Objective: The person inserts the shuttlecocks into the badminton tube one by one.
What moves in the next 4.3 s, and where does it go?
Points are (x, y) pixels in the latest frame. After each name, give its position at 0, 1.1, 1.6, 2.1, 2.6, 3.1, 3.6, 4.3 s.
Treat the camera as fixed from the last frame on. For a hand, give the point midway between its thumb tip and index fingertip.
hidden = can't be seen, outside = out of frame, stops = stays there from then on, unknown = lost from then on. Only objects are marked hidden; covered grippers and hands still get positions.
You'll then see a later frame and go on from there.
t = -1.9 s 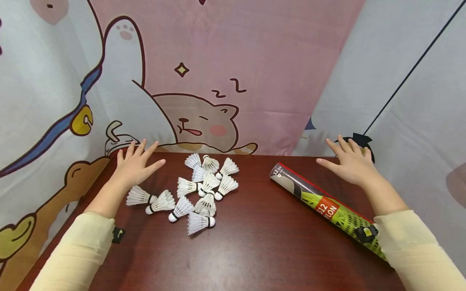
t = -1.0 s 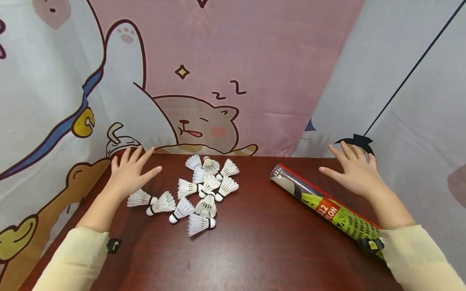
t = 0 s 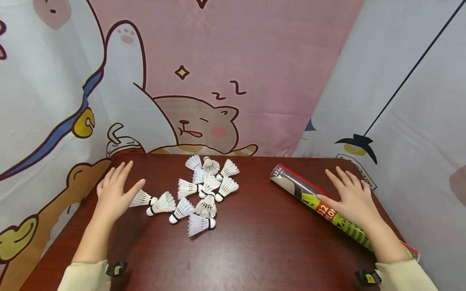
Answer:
left hand: (141, 171) (130, 187) (132, 192) (136, 195) (135, 197) (136, 198) (137, 198) (136, 191)
right hand: (328, 183) (322, 196) (324, 199) (322, 201) (323, 201) stops

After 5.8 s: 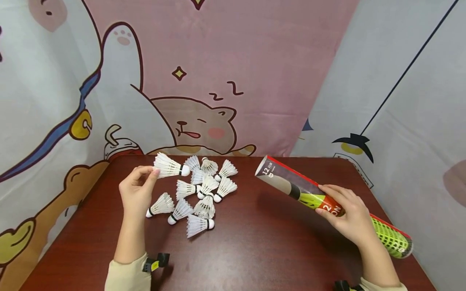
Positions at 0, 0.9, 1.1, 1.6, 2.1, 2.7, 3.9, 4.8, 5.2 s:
badminton tube: (332, 207) (325, 206) (323, 207) (320, 207) (318, 207) (317, 209) stops
white shuttlecock: (170, 167) (202, 163) (210, 163) (226, 166) (235, 169) (241, 172) (243, 177) hidden hidden
left hand: (160, 171) (194, 166) (201, 167) (218, 168) (229, 172) (239, 177) (247, 185) (246, 189) (234, 183)
right hand: (323, 201) (319, 203) (317, 203) (314, 205) (313, 206) (312, 207) (309, 208) stops

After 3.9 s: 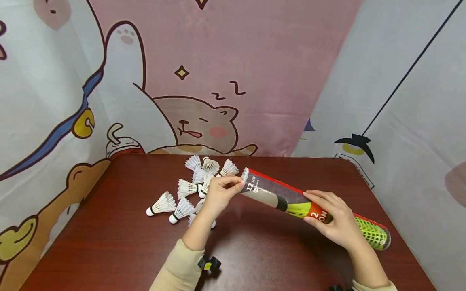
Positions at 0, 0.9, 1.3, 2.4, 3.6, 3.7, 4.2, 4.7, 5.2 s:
left hand: (249, 184) (248, 188) (236, 182) (181, 179) (171, 198) (171, 199) (166, 199) (159, 202) (157, 196)

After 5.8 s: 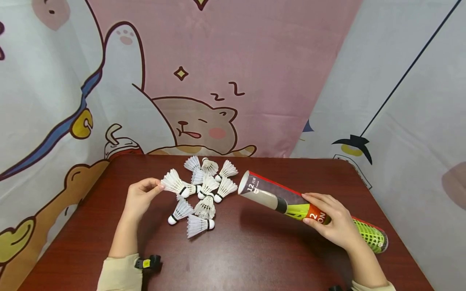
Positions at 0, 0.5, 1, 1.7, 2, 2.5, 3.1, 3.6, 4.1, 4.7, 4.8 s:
white shuttlecock: (175, 184) (191, 180) (204, 176) (234, 175) (240, 178) (242, 180) (242, 183) (241, 189) hidden hidden hidden
left hand: (167, 186) (184, 184) (197, 180) (230, 181) (238, 184) (245, 189) (246, 195) (245, 202) (243, 200) (219, 183) (208, 179)

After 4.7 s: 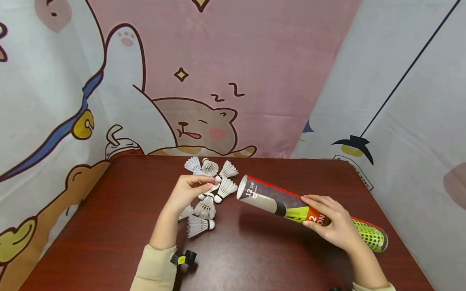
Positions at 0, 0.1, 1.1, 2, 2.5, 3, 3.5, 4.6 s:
white shuttlecock: (187, 190) (187, 190) (187, 190) (188, 191) (187, 188) (183, 177) (186, 172) (216, 175)
left hand: (218, 184) (208, 180) (183, 184) (184, 188) (182, 185) (177, 175) (177, 171) (206, 174)

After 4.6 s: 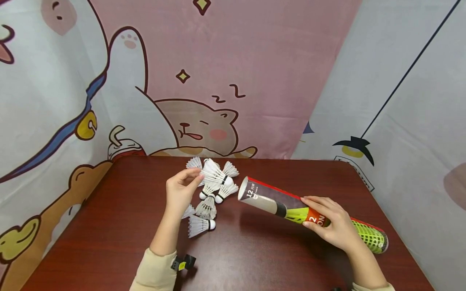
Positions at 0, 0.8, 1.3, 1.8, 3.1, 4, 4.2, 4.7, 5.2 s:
white shuttlecock: (216, 174) (235, 183) (239, 187) (239, 189) hidden hidden hidden hidden hidden
left hand: (207, 174) (230, 184) (238, 189) (244, 193) (242, 203) (200, 190) (195, 191) (191, 200) (187, 204)

